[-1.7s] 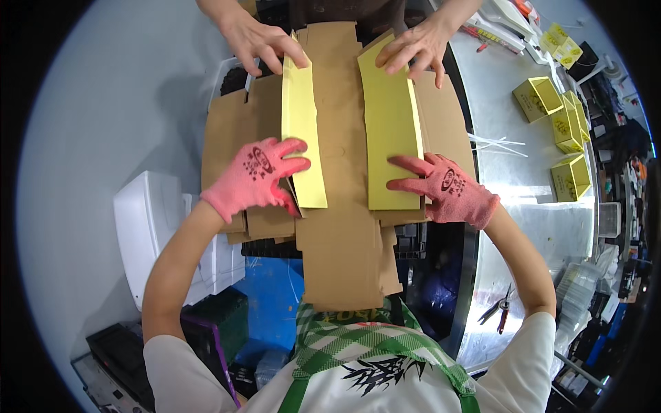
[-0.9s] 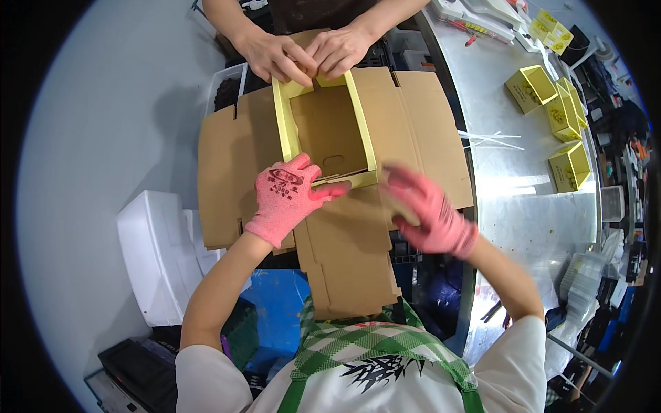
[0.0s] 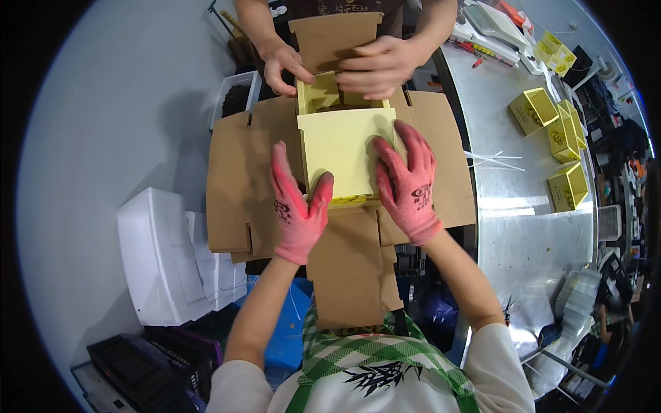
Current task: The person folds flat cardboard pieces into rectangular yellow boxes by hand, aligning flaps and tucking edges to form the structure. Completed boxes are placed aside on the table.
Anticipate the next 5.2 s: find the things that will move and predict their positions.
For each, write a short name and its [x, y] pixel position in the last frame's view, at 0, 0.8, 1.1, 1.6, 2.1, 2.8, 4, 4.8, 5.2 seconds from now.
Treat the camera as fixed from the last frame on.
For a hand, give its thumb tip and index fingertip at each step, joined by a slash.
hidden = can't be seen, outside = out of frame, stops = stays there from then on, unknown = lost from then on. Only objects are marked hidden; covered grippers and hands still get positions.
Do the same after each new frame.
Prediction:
yellow cardboard box: [346, 145] [330, 171] [323, 191] [310, 196] [339, 174] [406, 190] [551, 163] stops
yellow cardboard box: hidden hidden hidden hidden [334, 193] [334, 193] [336, 185] [325, 167] [326, 168]
left hand: [327, 173]/[306, 143] [361, 238]/[359, 227] [351, 244]/[376, 222] [342, 243]/[371, 228] [358, 223]/[374, 192] [304, 202]/[300, 170] [220, 212]/[199, 213] [286, 213]/[268, 193] [276, 205]/[248, 200]
right hand: [385, 165]/[381, 137] [376, 224]/[365, 201] [372, 217]/[388, 171] [371, 222]/[384, 172] [408, 188]/[400, 128] [344, 248]/[327, 226] [449, 197]/[476, 184] [366, 208]/[378, 193] [400, 196]/[425, 181]

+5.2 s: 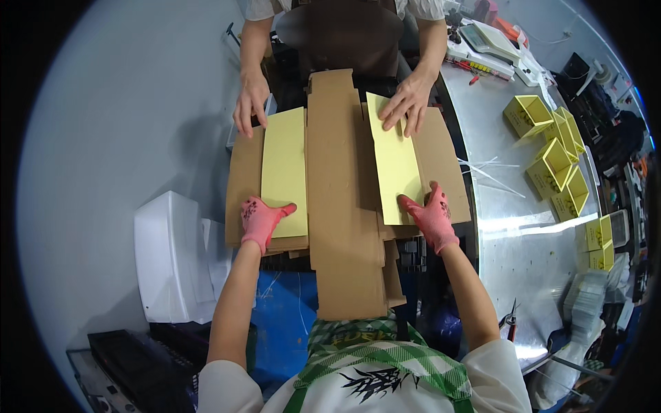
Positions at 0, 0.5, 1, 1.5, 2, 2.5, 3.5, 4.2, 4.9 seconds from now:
yellow cardboard box: [339, 181] [353, 187] [354, 183] [354, 163] [354, 161] [354, 158] [347, 171] [352, 175] [356, 175]
left hand: [292, 206]/[266, 203] [339, 217]/[337, 189] [318, 232]/[324, 210] [362, 218]/[356, 186] [368, 207]/[348, 197] [340, 201]/[326, 168] [375, 240]/[378, 227] [365, 245]/[386, 234] [309, 225]/[303, 197]
right hand: [403, 197]/[426, 185] [395, 196]/[394, 166] [403, 245]/[391, 209] [374, 206]/[380, 194] [408, 268]/[391, 261] [396, 189]/[410, 159] [389, 226]/[383, 209] [380, 230]/[392, 172] [356, 247]/[346, 205]

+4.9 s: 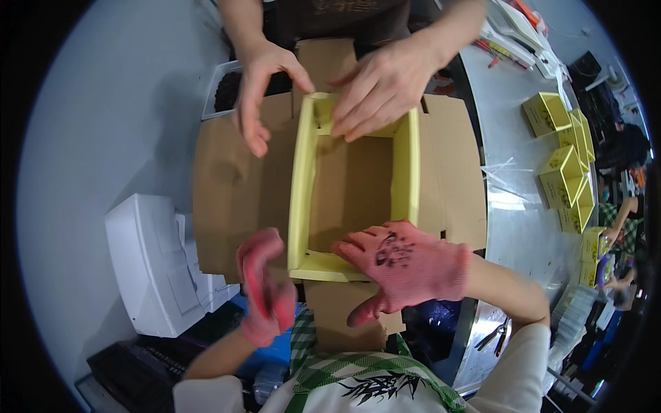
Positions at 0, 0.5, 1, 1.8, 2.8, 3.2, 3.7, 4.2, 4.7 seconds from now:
yellow cardboard box: [353, 188] [356, 184] [356, 179] [567, 108] stops
yellow cardboard box: hidden [303, 194] [303, 194] [334, 201] [337, 195] [349, 197] [348, 209] [350, 173] [352, 173]
left hand: [298, 281]/[287, 239] [298, 263]/[304, 225] [295, 244]/[317, 220] [221, 222]/[203, 222] [280, 228]/[234, 218] [327, 234]/[314, 180] [290, 290]/[295, 255] [348, 245]/[342, 209] [355, 248]/[327, 236]
right hand: [359, 311]/[343, 246] [362, 302]/[323, 253] [354, 286]/[319, 250] [461, 214]/[477, 208] [407, 222]/[452, 192] [400, 207]/[419, 161] [410, 283]/[398, 258] [355, 234]/[381, 224] [397, 311]/[372, 313]

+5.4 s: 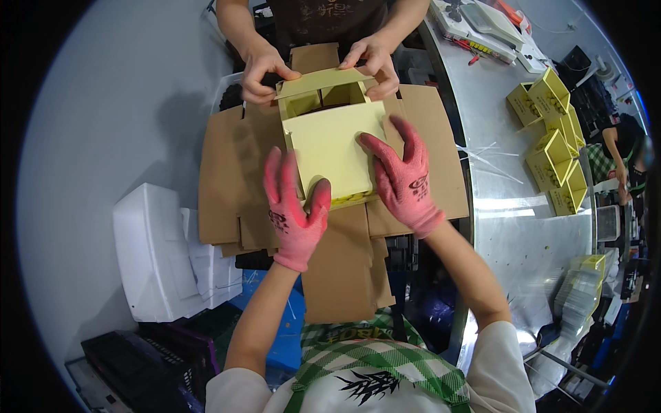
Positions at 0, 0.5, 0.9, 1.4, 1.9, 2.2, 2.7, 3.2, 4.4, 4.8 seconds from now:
yellow cardboard box: [333, 139] [323, 116] [368, 35] [386, 55] [287, 62] [248, 91] [268, 98] [283, 118] [340, 103] [362, 82]
left hand: [321, 186]/[295, 156] [334, 206]/[336, 167] [358, 232]/[373, 221] [345, 241]/[374, 214] [344, 234]/[348, 205] [275, 234]/[262, 193] [272, 199]/[286, 182] [272, 198]/[288, 183] [345, 247]/[361, 214] [325, 234]/[368, 221]
right hand: [367, 177]/[366, 136] [376, 202]/[373, 189] [363, 215]/[379, 161] [362, 210]/[367, 157] [351, 180]/[336, 130] [327, 233]/[315, 207] [332, 240]/[306, 220] [337, 229]/[306, 220] [374, 233]/[380, 169] [367, 217]/[372, 162]

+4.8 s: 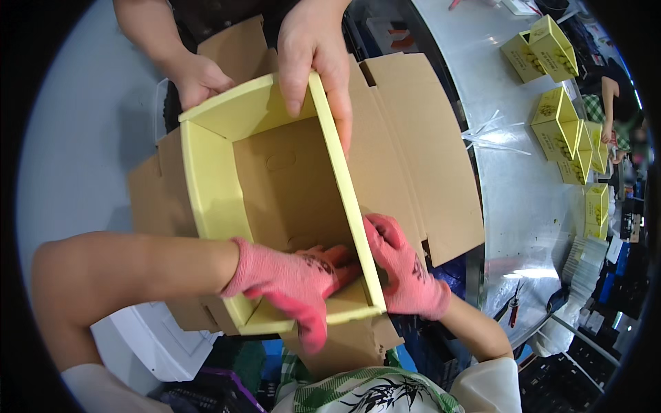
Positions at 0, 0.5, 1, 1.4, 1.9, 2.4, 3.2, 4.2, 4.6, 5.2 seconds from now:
yellow cardboard box: [287, 201] [579, 120] stops
yellow cardboard box: hidden [299, 237] [283, 211] [277, 223] [278, 210] [282, 232] [287, 268] [288, 194] [284, 202] [274, 177]
left hand: [311, 339]/[359, 283] [202, 311]/[148, 286] [178, 269]/[170, 261] [161, 282]/[143, 280] [247, 266]/[215, 247] [220, 278]/[180, 255] [275, 343]/[264, 323] [323, 266]/[279, 268] [314, 270]/[281, 257] [286, 256]/[270, 236]
right hand: [357, 283]/[351, 214] [445, 238]/[480, 204] [449, 203]/[464, 189] [460, 211]/[486, 189] [354, 262]/[372, 232] [400, 238]/[416, 192] [404, 308]/[389, 294] [394, 306]/[362, 315] [359, 313]/[338, 300] [359, 220]/[384, 170]

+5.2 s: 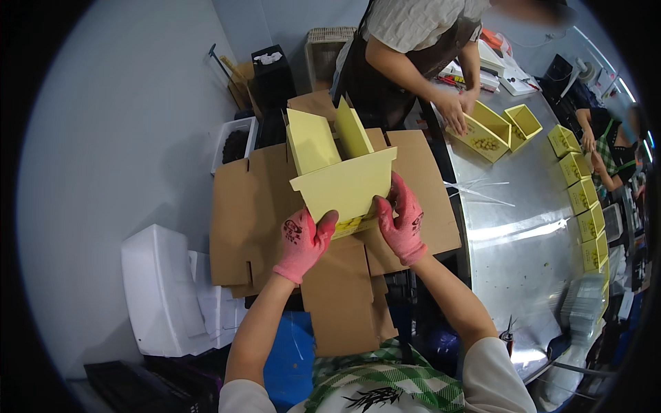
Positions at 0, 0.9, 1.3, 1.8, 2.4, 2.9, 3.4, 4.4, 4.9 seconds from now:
yellow cardboard box: [336, 170] [333, 166] [336, 216] [332, 233] [331, 239] [352, 250] [345, 240] [342, 236] [336, 218]
left hand: [327, 223]/[322, 206] [348, 223]/[331, 196] [353, 300]/[344, 283] [356, 319]/[377, 284] [358, 310]/[372, 291] [324, 313]/[300, 267] [306, 297]/[308, 283] [280, 254]/[286, 244] [331, 293]/[322, 256]
right hand: [373, 202]/[387, 171] [372, 222]/[355, 179] [370, 294]/[367, 282] [366, 288]/[381, 241] [362, 290]/[376, 241] [383, 329]/[359, 300] [354, 324]/[324, 293] [345, 313]/[336, 300] [337, 300]/[340, 285]

